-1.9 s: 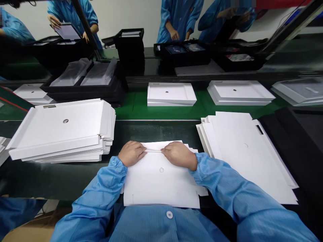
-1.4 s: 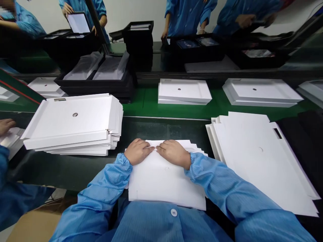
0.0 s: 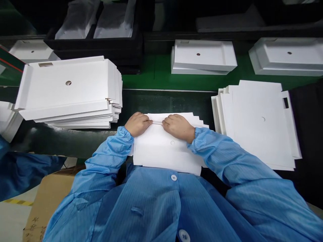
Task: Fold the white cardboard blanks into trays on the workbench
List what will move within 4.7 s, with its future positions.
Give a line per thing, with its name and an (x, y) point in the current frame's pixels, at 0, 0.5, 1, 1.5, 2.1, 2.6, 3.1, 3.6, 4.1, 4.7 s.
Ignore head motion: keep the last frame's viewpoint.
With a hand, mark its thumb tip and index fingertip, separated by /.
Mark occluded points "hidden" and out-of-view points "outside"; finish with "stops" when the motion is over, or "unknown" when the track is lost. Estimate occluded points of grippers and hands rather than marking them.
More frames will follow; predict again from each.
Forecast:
white cardboard tray blank: (169, 145) (166, 146) (170, 146) (170, 140) (169, 126) (161, 136) (158, 140) stops
left hand: (152, 122)/(151, 123) (153, 123)/(150, 125) (154, 123)/(153, 122) (146, 121)/(140, 106) (151, 100)/(154, 91) (148, 108)/(153, 99) (148, 117)/(151, 117) (159, 124)/(157, 117) (154, 120)/(159, 115) (154, 113)/(156, 115)
right hand: (165, 124)/(164, 124) (160, 126)/(160, 127) (161, 124)/(162, 125) (165, 115)/(166, 117) (185, 107)/(186, 92) (177, 113)/(177, 111) (175, 115)/(173, 113) (167, 121)/(164, 116) (166, 120)/(164, 116) (166, 114)/(164, 116)

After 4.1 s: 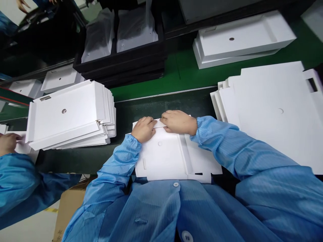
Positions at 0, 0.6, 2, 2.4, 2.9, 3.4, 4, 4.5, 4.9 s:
left hand: (153, 128)/(158, 122) (152, 121)/(155, 122) (154, 119)/(155, 117) (154, 120)/(152, 110) (153, 118)/(152, 116) (152, 118)/(152, 117) (153, 117)/(155, 116) (147, 118)/(151, 116) (147, 117)/(151, 115)
right hand: (165, 127)/(163, 123) (164, 120)/(163, 123) (162, 118)/(157, 115) (161, 119)/(159, 113) (163, 114)/(160, 113) (162, 116)/(161, 116) (167, 116)/(165, 115) (175, 118)/(175, 112) (177, 114)/(179, 113)

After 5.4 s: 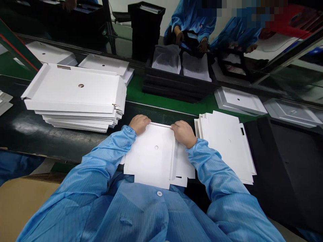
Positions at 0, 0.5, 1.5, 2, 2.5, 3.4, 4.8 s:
left hand: (146, 122)/(150, 123) (149, 123)/(150, 117) (143, 130)/(146, 126) (142, 133)/(147, 129) (152, 147)/(150, 141) (153, 139)/(154, 139) (154, 134)/(155, 131)
right hand: (172, 127)/(172, 129) (158, 128)/(156, 122) (174, 129)/(174, 123) (173, 134)/(172, 132) (165, 146)/(163, 141) (164, 140)/(161, 140) (164, 134)/(162, 133)

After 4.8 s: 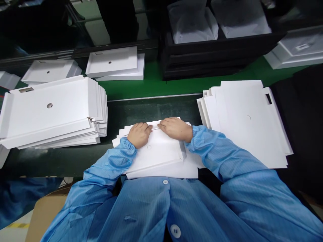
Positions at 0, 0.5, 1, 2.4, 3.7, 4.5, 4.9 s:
white cardboard tray blank: (153, 149) (154, 148) (153, 150) (158, 154) (157, 158) stops
left hand: (151, 130)/(152, 126) (152, 131)/(152, 127) (152, 130)/(151, 130) (145, 137)/(147, 130) (145, 138)/(148, 132) (148, 139)/(148, 132) (149, 139)/(148, 132)
right hand: (162, 128)/(160, 127) (167, 127)/(166, 127) (168, 128)/(168, 129) (151, 137)/(149, 130) (151, 140)/(149, 135) (151, 140)/(149, 133) (149, 141)/(150, 134)

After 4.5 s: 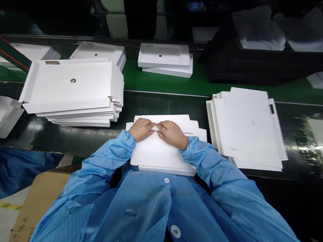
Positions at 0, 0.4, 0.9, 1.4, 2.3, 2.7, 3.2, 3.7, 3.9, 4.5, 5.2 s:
left hand: (155, 131)/(155, 124) (155, 131)/(155, 125) (151, 127)/(149, 130) (150, 128)/(149, 129) (143, 133)/(144, 131) (143, 131)/(144, 130) (143, 130)/(143, 130) (143, 129)/(146, 127) (142, 128)/(146, 127) (140, 128)/(141, 126) (141, 126)/(141, 126)
right hand: (158, 132)/(156, 125) (155, 132)/(156, 126) (152, 132)/(154, 127) (152, 133)/(151, 128) (154, 132)/(153, 129) (154, 131)/(154, 130) (156, 130)/(156, 130) (166, 130)/(165, 129) (167, 131)/(166, 130) (188, 131)/(186, 131) (183, 134)/(181, 132)

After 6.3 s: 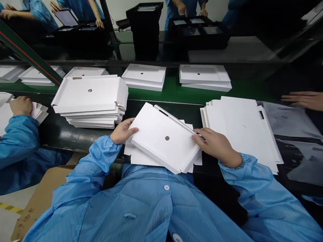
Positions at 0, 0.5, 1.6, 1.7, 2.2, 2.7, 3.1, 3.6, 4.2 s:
white cardboard tray blank: (166, 138) (161, 133) (160, 144) stops
left hand: (139, 129)/(139, 119) (143, 112)/(146, 105) (150, 122)/(153, 122) (153, 127)/(153, 124) (146, 123)/(148, 116) (146, 122)/(149, 118) (144, 127)/(147, 125) (147, 122)/(148, 123) (151, 132)/(148, 130)
right hand: (194, 136)/(193, 131) (186, 140)/(182, 136) (171, 121)/(170, 121) (171, 122)/(169, 123) (172, 119)/(169, 121) (171, 121)/(167, 120) (173, 123)/(170, 127) (175, 128)/(169, 123) (169, 129)/(171, 130)

